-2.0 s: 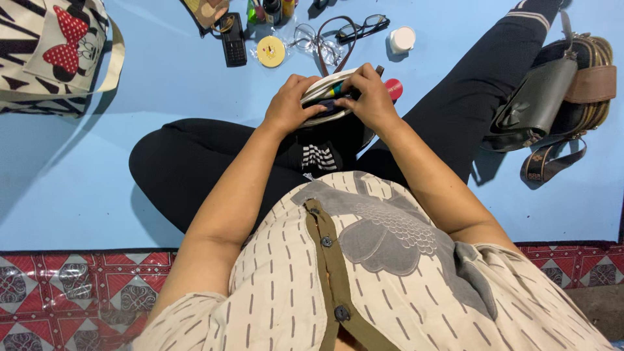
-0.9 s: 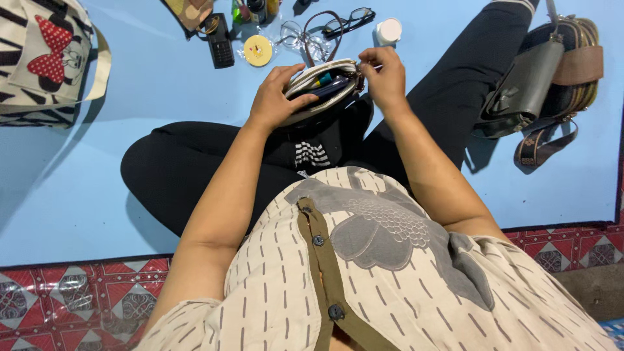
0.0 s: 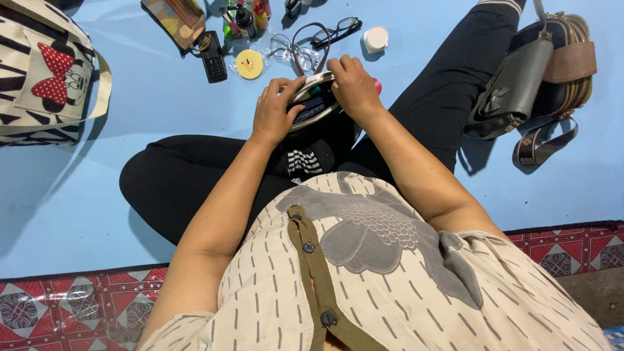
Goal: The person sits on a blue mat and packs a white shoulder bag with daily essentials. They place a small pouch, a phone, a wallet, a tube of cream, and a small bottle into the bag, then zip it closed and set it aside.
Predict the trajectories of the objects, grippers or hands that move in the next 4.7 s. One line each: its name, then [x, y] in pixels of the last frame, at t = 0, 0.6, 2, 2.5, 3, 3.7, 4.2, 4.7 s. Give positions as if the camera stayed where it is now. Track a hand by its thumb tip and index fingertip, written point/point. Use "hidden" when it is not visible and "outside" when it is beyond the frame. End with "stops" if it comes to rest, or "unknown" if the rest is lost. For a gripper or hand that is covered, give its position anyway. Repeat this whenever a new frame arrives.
small white shoulder bag with brown strap: [315, 100] [315, 101] [312, 95] [312, 93] [309, 94] [309, 96] [309, 83] [306, 77]
left hand: [302, 110]/[304, 76] [297, 109]/[308, 90] [266, 107]/[271, 93] [267, 118]/[276, 102] [267, 123]/[274, 103] [268, 120]/[274, 101] [254, 93]/[262, 84] [253, 80]/[259, 71]
right hand: [337, 79]/[329, 65] [354, 88]/[349, 82] [278, 131]/[273, 124] [275, 136]/[268, 128] [271, 133]/[260, 125] [288, 127]/[274, 114] [262, 103]/[258, 93] [266, 101]/[257, 86]

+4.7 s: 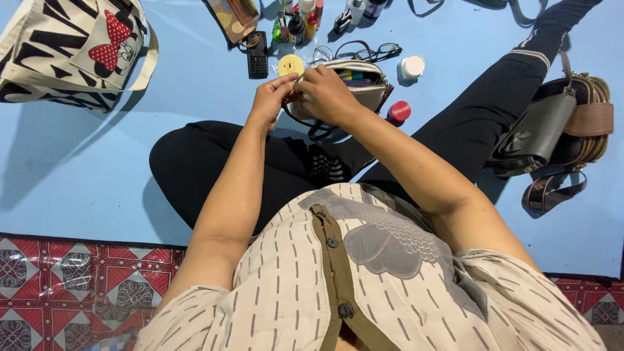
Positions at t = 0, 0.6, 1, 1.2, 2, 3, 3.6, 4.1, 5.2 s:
small white shoulder bag with brown strap: [343, 90] [341, 96] [340, 103] [339, 105] [337, 106] [335, 108] [333, 107] [334, 103] [331, 8]
left hand: [291, 83]/[297, 76] [289, 106]/[293, 90] [289, 115]/[294, 97] [299, 121]/[307, 93] [300, 107]/[300, 97] [304, 128]/[304, 98] [307, 129]/[306, 95] [332, 120]/[332, 86] [326, 60]/[293, 32]
right hand: [303, 104]/[298, 89] [303, 103]/[306, 98] [314, 110]/[310, 99] [308, 116]/[311, 107] [315, 126]/[307, 104] [319, 111]/[323, 104] [378, 92]/[379, 94] [366, 100]/[367, 92] [337, 145]/[352, 109]

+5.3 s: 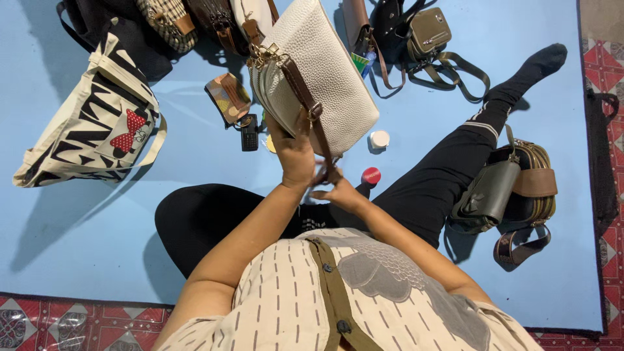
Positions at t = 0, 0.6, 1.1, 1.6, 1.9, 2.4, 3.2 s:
small white shoulder bag with brown strap: [314, 82] [248, 102] [303, 152] [344, 49] outside outside outside
left hand: [305, 119]/[282, 101] [245, 139]/[219, 129] [291, 156]/[286, 161] [291, 161]/[293, 160] [291, 175]/[291, 172] stops
right hand: [315, 197]/[319, 167] [379, 171]/[377, 157] [322, 191]/[300, 163] [357, 36]/outside outside [283, 7]/outside [371, 22]/outside

